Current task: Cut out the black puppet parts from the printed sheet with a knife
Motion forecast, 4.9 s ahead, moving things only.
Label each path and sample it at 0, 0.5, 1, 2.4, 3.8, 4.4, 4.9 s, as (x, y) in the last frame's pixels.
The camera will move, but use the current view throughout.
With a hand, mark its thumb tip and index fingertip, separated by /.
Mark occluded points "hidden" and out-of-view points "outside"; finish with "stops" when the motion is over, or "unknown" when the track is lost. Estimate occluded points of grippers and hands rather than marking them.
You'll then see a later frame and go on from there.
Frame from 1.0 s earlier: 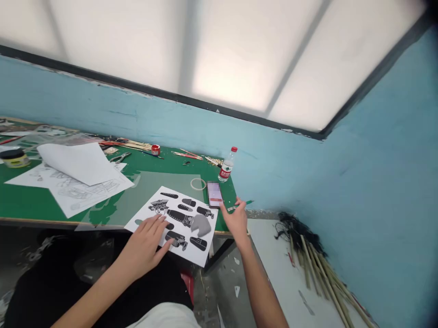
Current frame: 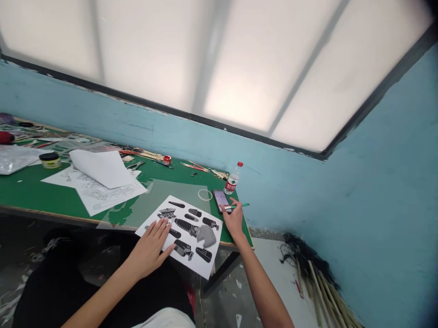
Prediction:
green craft knife: (237, 206) (196, 187) (199, 190) (197, 194) (181, 197) stops
white sheet printed with black puppet parts: (182, 233) (177, 241) (176, 242) (175, 228) (168, 217) stops
left hand: (174, 245)/(173, 224) (162, 233)/(164, 222) (175, 227)/(177, 213) (175, 224)/(180, 207) (168, 224)/(168, 206) stops
right hand: (222, 203)/(228, 204) (189, 182)/(187, 190) (191, 185)/(188, 188) (185, 189)/(189, 199) (169, 196)/(170, 201) (168, 198)/(170, 202) (168, 199)/(170, 203)

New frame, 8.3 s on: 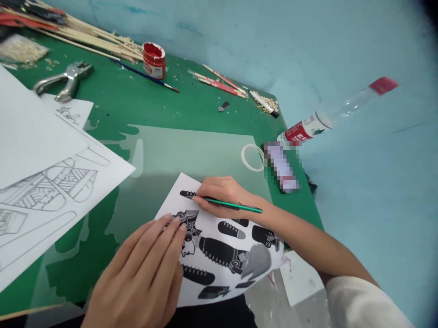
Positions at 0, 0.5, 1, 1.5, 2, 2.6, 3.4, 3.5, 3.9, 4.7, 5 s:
green craft knife: (230, 204) (231, 208) (233, 209) (235, 210) (237, 212) (238, 212) (238, 213) (238, 213) (239, 213) stops
left hand: (173, 249)/(184, 224) (188, 238)/(189, 206) stops
right hand: (195, 200)/(200, 204) (195, 200)/(201, 206) (197, 200)/(204, 207) (199, 202)/(206, 208) (201, 201)/(209, 209) (202, 203)/(209, 209) (204, 206)/(210, 210) (203, 206)/(210, 210) (203, 206)/(211, 211) (206, 207)/(212, 211) (207, 207)/(213, 211)

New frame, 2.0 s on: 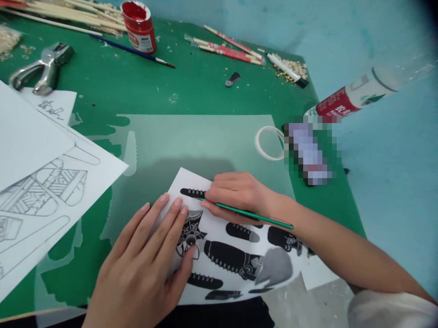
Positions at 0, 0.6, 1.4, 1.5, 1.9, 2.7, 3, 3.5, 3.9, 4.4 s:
green craft knife: (248, 214) (249, 214) (250, 214) (250, 215) (251, 215) (254, 216) (255, 217) (257, 217) (258, 217) (261, 219)
right hand: (203, 202)/(214, 209) (205, 204)/(215, 209) (207, 206)/(215, 209) (207, 206)/(216, 209) (206, 207)/(217, 210) (210, 207)/(218, 211) (211, 208)/(219, 211) (212, 209)/(221, 212) (214, 209)/(223, 213) (217, 210)/(226, 214)

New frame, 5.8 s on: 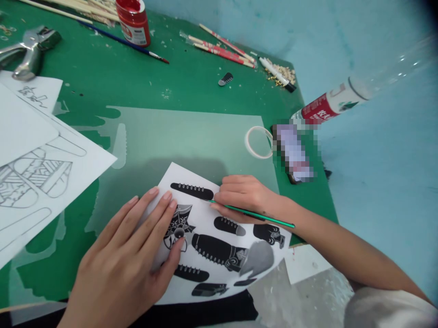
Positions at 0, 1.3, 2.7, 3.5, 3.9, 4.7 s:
green craft knife: (253, 214) (258, 216) (267, 248) (255, 260) stops
white sheet printed with black puppet parts: (192, 244) (191, 245) (151, 253) (147, 244) stops
left hand: (176, 234)/(179, 200) (174, 234)/(177, 201) (199, 261)/(195, 224) (193, 254)/(201, 223) (193, 253)/(201, 222) (194, 251)/(200, 221)
right hand: (212, 206)/(221, 210) (219, 208)/(227, 213) (220, 223)/(224, 232) (213, 228)/(217, 240) stops

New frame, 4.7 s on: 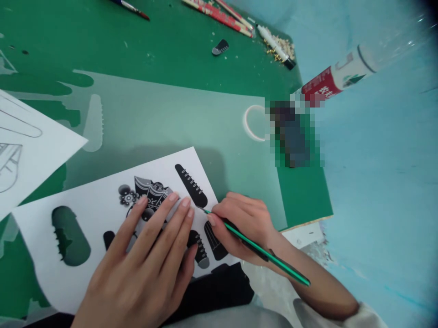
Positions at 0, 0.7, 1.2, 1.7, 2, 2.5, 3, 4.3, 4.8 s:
green craft knife: (256, 247) (257, 239) (256, 239) (257, 236) (257, 233) (260, 233) (258, 241) (260, 236) (261, 231)
white sheet printed with black puppet parts: (136, 242) (137, 241) (137, 242) (138, 242) (138, 242) (137, 240) (134, 238) (132, 239) (120, 244)
translucent plastic sheet with cutouts: (151, 152) (151, 152) (151, 152) (151, 152) (151, 152) (151, 152) (151, 152) (151, 152) (175, 133)
left hand: (191, 242)/(197, 211) (191, 242)/(196, 211) (192, 243)/(197, 212) (192, 243)/(196, 211) (191, 242)/(195, 211) (189, 241)/(195, 209) (188, 252)/(196, 217) (191, 247)/(198, 214) (179, 251)/(195, 218)
right hand: (211, 217)/(215, 228) (211, 216)/(217, 224) (212, 217)/(219, 225) (211, 216)/(221, 225) (212, 216)/(221, 224) (210, 217)/(220, 221) (210, 219)/(220, 226) (215, 220)/(226, 227) (214, 218)/(222, 222)

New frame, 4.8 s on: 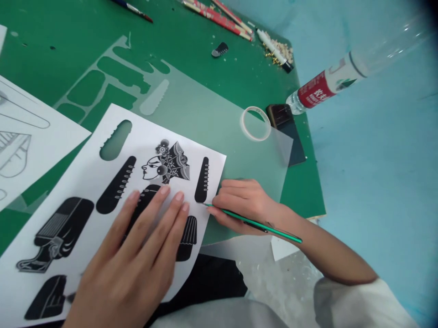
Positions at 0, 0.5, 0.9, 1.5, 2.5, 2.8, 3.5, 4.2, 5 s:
left hand: (174, 238)/(191, 208) (190, 235)/(197, 207) (190, 236)/(196, 210) (192, 237)/(198, 207) (193, 237)/(198, 208) (192, 235)/(198, 207) (177, 245)/(199, 217) (202, 243)/(197, 211) (199, 244)/(199, 212)

